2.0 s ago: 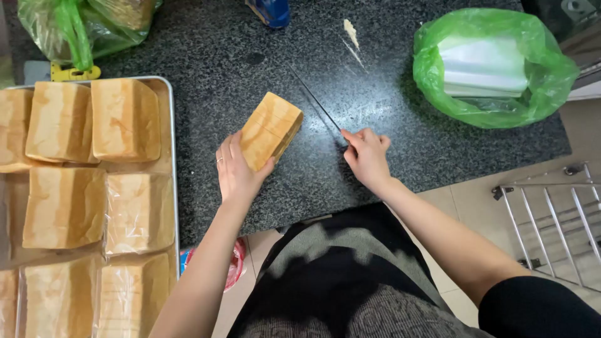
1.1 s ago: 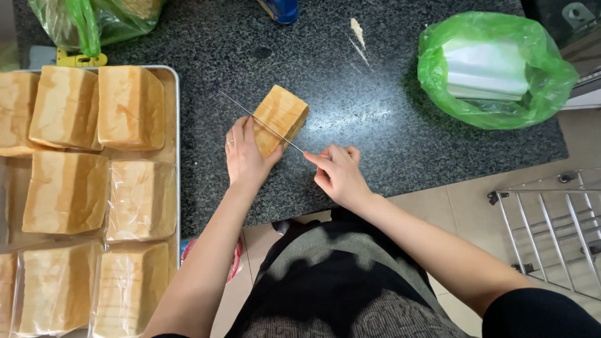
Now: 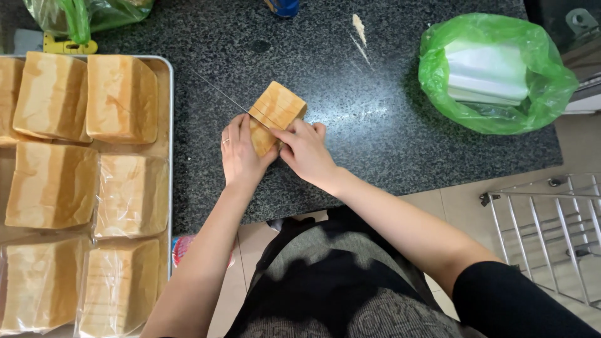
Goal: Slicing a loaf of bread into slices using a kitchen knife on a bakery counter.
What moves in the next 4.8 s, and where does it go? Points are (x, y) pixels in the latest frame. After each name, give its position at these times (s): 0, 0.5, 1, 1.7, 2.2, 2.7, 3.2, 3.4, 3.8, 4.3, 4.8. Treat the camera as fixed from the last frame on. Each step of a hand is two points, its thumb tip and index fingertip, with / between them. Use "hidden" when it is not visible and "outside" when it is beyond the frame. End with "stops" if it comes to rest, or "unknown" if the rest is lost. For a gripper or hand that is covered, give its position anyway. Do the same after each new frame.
long kitchen knife with dark handle: (248, 113) (284, 142) (270, 133) (299, 155) (255, 127) (281, 144) (274, 140) (281, 145) (258, 127) (292, 147) (270, 131)
golden rectangular bread loaf: (274, 118) (275, 119) (273, 121) (272, 123) (269, 124) (270, 122) (268, 123) (264, 126) (263, 124) (265, 123) (259, 121)
left hand: (276, 151)/(248, 116) (277, 150)/(249, 117) (277, 153)/(248, 120) (277, 153)/(249, 121) (277, 153)/(260, 124) (277, 151)/(262, 126) (276, 151)/(260, 126) (272, 158)/(250, 133) (267, 158)/(252, 137) (269, 157)/(255, 136) (265, 152)/(250, 133)
right hand: (283, 149)/(271, 134) (324, 182)/(307, 162) (308, 170)/(294, 154) (340, 192)/(322, 175) (292, 159)/(276, 143) (321, 179)/(305, 163) (314, 174)/(298, 158) (323, 180)/(305, 164) (296, 160)/(282, 145) (333, 183)/(315, 167) (310, 167)/(299, 151)

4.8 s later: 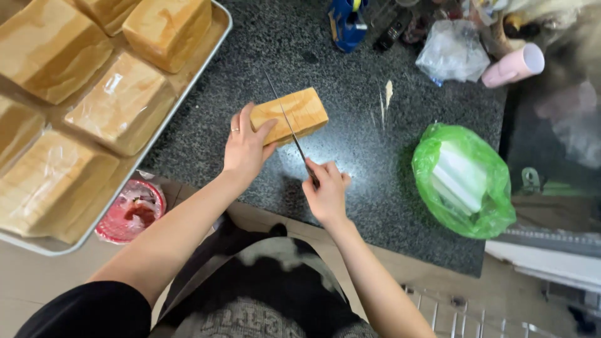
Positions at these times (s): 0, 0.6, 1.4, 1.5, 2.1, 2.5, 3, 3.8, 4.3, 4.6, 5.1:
long kitchen knife with dark handle: (292, 131) (300, 155) (287, 123) (293, 137) (283, 114) (301, 155) (286, 118) (287, 119) (288, 125) (285, 119) (291, 128)
right hand: (308, 180)/(306, 161) (314, 198)/(311, 179) (303, 171)/(299, 150) (309, 181)/(304, 161) (297, 157)/(293, 137) (315, 196)/(310, 176) (301, 166)/(298, 146) (302, 165)/(298, 145) (303, 174)/(300, 154) (301, 166)/(297, 146) (305, 174)/(301, 154)

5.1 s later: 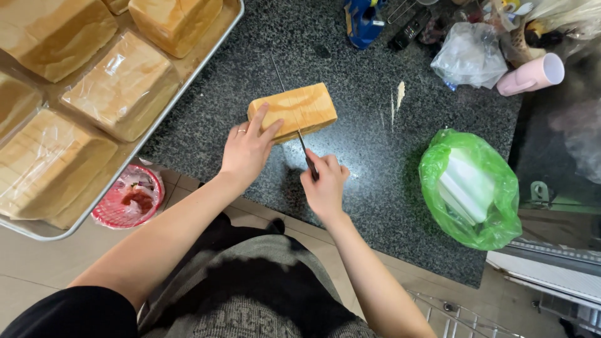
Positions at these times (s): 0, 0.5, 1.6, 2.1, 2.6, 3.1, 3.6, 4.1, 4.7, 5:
long kitchen knife with dark handle: (297, 122) (294, 116) (293, 116) (293, 117) (293, 121) (296, 124) (299, 133) (295, 119) (306, 151) (290, 109)
left hand: (270, 140)/(280, 121) (294, 129)/(295, 124) (254, 110)/(252, 109) (230, 118)/(229, 117) (277, 139)/(277, 101) (277, 139)/(282, 112) stops
right hand: (307, 171)/(305, 150) (305, 165)/(305, 146) (305, 164)/(304, 146) (305, 165)/(304, 146) (306, 172)/(305, 152) (307, 173)/(305, 152) (311, 182)/(309, 162) (307, 167)/(305, 149) (320, 196)/(316, 178) (303, 158)/(301, 140)

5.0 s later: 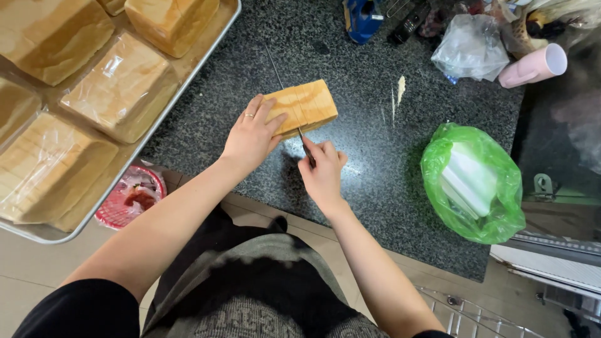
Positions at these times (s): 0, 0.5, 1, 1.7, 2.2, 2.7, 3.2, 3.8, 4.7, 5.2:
long kitchen knife with dark handle: (290, 109) (306, 148) (291, 114) (291, 110) (305, 150) (291, 112) (294, 124) (305, 150) (299, 140) (298, 136)
right hand: (304, 158)/(302, 140) (320, 193)/(317, 175) (305, 161)/(302, 144) (305, 158)/(302, 140) (317, 193)/(314, 174) (303, 161)/(301, 143) (307, 171)/(304, 155) (317, 194)/(314, 176) (311, 184)/(309, 167) (310, 181)/(308, 164)

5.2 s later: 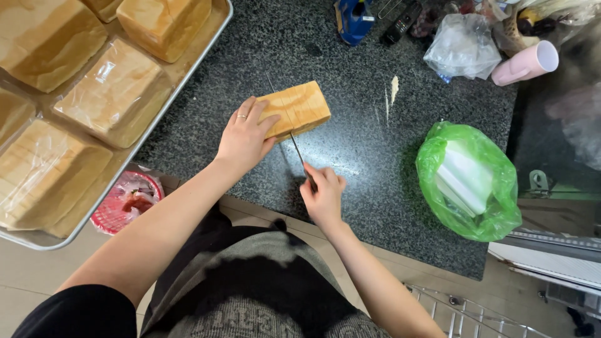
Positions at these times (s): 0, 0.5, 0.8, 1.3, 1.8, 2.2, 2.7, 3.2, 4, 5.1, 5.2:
long kitchen knife with dark handle: (293, 137) (281, 108) (296, 147) (282, 113) (297, 150) (286, 120) (290, 135) (295, 148) (296, 150) (293, 137) (287, 118)
right hand: (306, 182)/(303, 165) (293, 156)/(291, 137) (308, 191)/(305, 173) (297, 158)/(294, 143) (310, 193)/(307, 176) (299, 167)/(297, 150) (303, 181)/(301, 164) (309, 192)/(305, 174) (309, 192)/(305, 174) (305, 182)/(302, 162) (300, 168)/(297, 148)

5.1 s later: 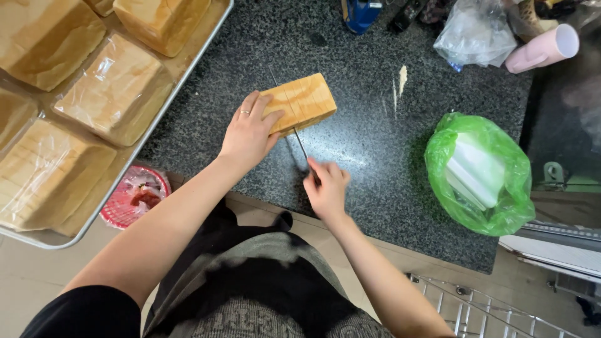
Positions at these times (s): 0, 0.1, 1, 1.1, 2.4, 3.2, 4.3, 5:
long kitchen knife with dark handle: (296, 131) (289, 111) (287, 109) (289, 118) (289, 120) (289, 117) (292, 128) (289, 120)
right hand: (309, 176)/(305, 157) (304, 162)/(300, 142) (301, 157)/(297, 140) (304, 165)/(301, 149) (303, 167)/(300, 150) (302, 165)/(300, 148) (306, 173)/(303, 157) (304, 167)/(301, 151)

